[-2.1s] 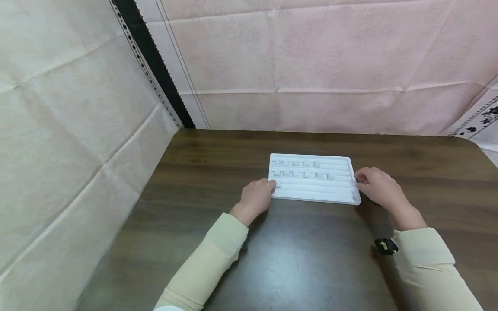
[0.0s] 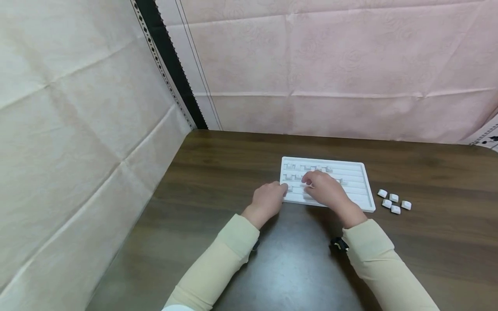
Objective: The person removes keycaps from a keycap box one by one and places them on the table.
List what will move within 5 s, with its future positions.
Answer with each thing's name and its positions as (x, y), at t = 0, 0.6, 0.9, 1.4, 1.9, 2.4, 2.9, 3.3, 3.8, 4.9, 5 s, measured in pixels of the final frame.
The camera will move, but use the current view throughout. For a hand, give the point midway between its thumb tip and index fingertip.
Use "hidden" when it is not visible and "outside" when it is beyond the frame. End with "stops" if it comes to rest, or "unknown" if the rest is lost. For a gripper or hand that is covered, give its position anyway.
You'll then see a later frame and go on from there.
white keycap: (291, 187) (291, 187) (291, 186) (291, 186) (302, 184) (316, 184) (328, 185) (335, 186) (345, 186) (375, 191) (376, 192)
right hand: (302, 185) (290, 186) (286, 187) (287, 187) (298, 183) (313, 184) (325, 186) (333, 186) (342, 187) (374, 192) (374, 193)

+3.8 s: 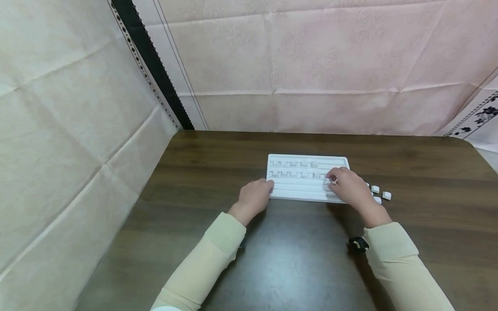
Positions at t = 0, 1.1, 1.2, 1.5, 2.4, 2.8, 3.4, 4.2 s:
white keycap: (329, 181) (358, 185) (358, 185) (359, 188) stops
right hand: (326, 181) (356, 185) (357, 186) (358, 189) (355, 183) (343, 179) (332, 176) (322, 176)

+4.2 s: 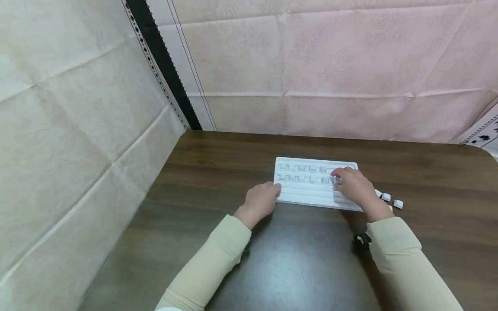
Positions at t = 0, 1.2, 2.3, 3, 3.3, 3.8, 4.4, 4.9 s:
white keycap: (336, 180) (346, 178) (371, 186) (371, 188) (373, 189) (375, 191) stops
right hand: (332, 181) (343, 178) (367, 185) (366, 184) (363, 180) (343, 176) (325, 176) (322, 179)

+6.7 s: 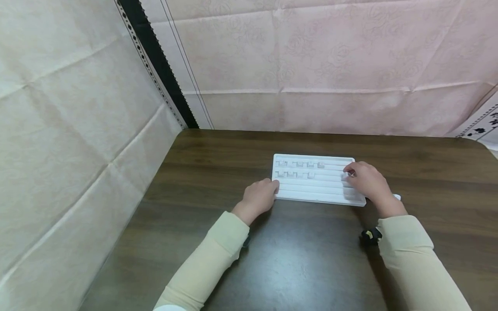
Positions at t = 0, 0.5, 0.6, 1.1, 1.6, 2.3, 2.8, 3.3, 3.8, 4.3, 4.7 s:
white keycap: (346, 175) (367, 174) (371, 175) (379, 180) (379, 183) stops
right hand: (344, 175) (364, 174) (367, 175) (376, 179) (376, 182) (377, 180) (373, 174) (360, 172) (337, 167) (324, 169) (316, 169)

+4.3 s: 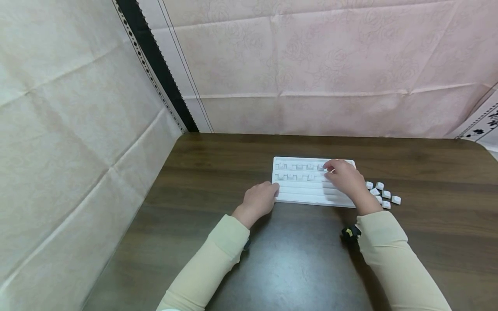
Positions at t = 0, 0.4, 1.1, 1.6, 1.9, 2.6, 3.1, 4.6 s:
white keycap: (310, 178) (310, 178) (310, 178) (310, 177) (310, 177) (312, 176) (321, 176) (369, 180)
right hand: (323, 171) (315, 171) (307, 176) (307, 177) (307, 177) (310, 176) (319, 176) (365, 180)

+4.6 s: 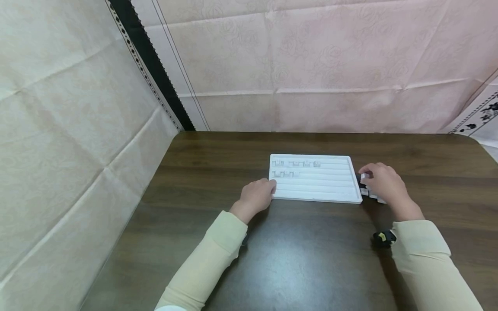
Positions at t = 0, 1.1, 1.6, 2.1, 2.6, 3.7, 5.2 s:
white keycap: (364, 176) (387, 179) (385, 183) stops
right hand: (360, 176) (382, 180) (382, 183) (379, 175) (352, 168) (311, 171) (293, 175)

